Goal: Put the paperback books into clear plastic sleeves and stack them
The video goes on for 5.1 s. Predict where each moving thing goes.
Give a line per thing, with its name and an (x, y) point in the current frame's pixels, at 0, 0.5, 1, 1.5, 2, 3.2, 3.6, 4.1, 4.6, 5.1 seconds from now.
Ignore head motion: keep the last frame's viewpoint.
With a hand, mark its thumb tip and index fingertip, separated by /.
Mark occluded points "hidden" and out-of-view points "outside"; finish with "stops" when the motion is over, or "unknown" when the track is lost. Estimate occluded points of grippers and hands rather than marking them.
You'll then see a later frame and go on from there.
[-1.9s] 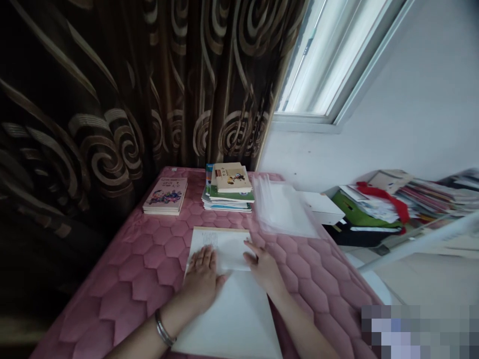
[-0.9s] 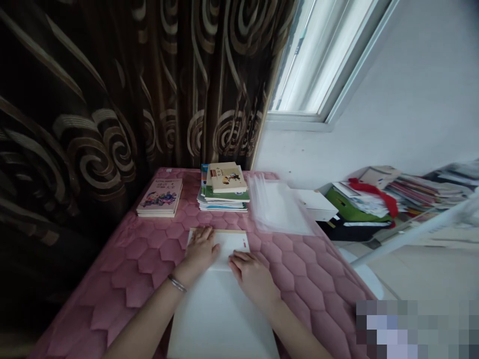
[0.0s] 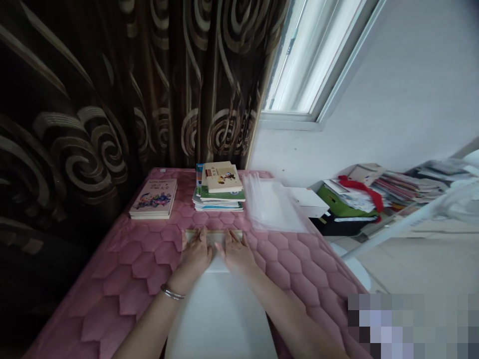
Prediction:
left hand: (206, 246)/(206, 227) (202, 244)/(198, 225) (195, 245)/(191, 230) (195, 246)/(191, 231) (195, 245)/(190, 229) (181, 269)/(184, 261) (181, 269)/(183, 261) (180, 268)/(182, 259) (256, 275)/(245, 253) (259, 275)/(248, 258)
right hand: (217, 243)/(224, 231) (226, 241)/(236, 231) (227, 241)/(239, 231) (215, 245)/(221, 227) (223, 245)/(231, 230) unknown

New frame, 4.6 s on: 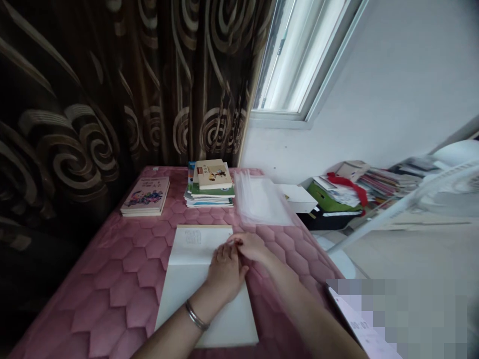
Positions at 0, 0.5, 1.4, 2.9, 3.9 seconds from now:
right hand: (235, 242)/(229, 241) (232, 227)/(238, 232) (234, 240)/(241, 245) (198, 235)/(199, 225) (215, 229)/(221, 229)

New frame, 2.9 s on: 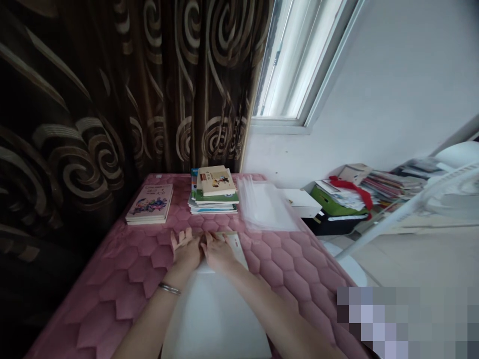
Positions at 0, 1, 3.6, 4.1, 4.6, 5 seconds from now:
beige illustrated paperback in clear plastic sleeve: (214, 289) (213, 291) (205, 262) stops
left hand: (200, 243)/(202, 235) (220, 323)/(221, 297) (183, 256)/(188, 256) (182, 253)/(184, 262) (181, 258)/(180, 251) (181, 259)/(178, 249)
right hand: (203, 244)/(204, 233) (220, 237)/(226, 236) (223, 248)/(213, 237) (192, 283)/(192, 254) (193, 275)/(190, 260) (186, 248)/(181, 242)

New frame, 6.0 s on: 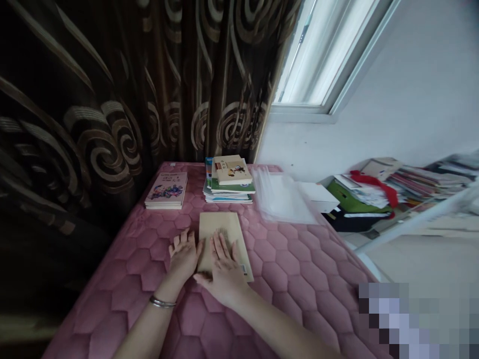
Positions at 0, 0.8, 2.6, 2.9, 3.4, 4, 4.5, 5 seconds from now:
beige illustrated paperback in clear plastic sleeve: (223, 246) (223, 247) (228, 227) (231, 233) (234, 230) (234, 235) stops
left hand: (200, 242)/(193, 232) (200, 241)/(200, 227) (228, 234)/(225, 222) (211, 218)/(209, 213) (214, 216)/(210, 212) (220, 226)/(221, 214) (222, 228)/(219, 215) (237, 255)/(241, 236)
right hand: (197, 273)/(210, 238) (211, 238)/(211, 224) (224, 214)/(222, 219) (246, 218)/(240, 213) (249, 217)/(243, 217) (249, 222)/(249, 221) (247, 239)/(240, 228) (246, 240)/(240, 228)

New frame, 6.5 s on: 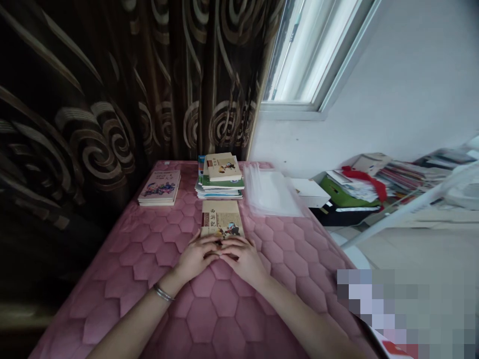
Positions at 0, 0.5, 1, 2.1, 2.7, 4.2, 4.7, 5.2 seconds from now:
left hand: (218, 255)/(221, 253) (205, 255)/(213, 250) (204, 256)/(213, 250) (201, 255)/(209, 251) (220, 252)/(223, 249) (194, 227)/(197, 221) (214, 240)/(216, 238) (209, 238)/(209, 240)
right hand: (221, 253)/(219, 253) (243, 252)/(240, 253) (245, 255)/(240, 251) (247, 255)/(237, 251) (224, 203)/(222, 201) (243, 221)/(244, 220) (225, 238)/(226, 237) (228, 240)/(226, 240)

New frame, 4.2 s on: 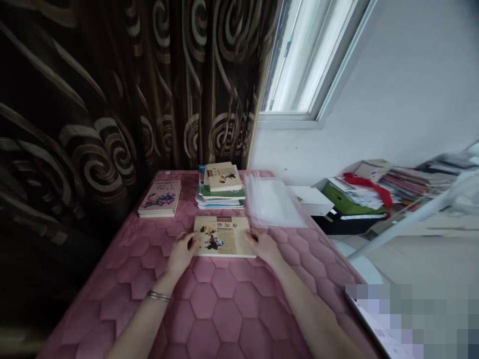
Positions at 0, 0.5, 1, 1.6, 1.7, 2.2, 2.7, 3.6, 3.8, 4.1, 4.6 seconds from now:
left hand: (195, 240)/(198, 233) (216, 254)/(218, 252) (210, 252)/(210, 254) (192, 252)/(196, 251) (193, 251)/(198, 249) (216, 253)/(220, 254) (201, 253)/(205, 251) (209, 258)/(210, 251) (215, 256)/(215, 247) (214, 249)/(215, 250) (199, 225)/(213, 221)
right hand: (246, 233)/(246, 232) (227, 252)/(228, 250) (230, 254)/(228, 254) (253, 255)/(247, 254) (256, 255)/(247, 254) (222, 254)/(222, 253) (244, 254)/(238, 252) (247, 229)/(234, 225) (228, 219)/(224, 217) (227, 220)/(226, 221) (239, 231)/(235, 230)

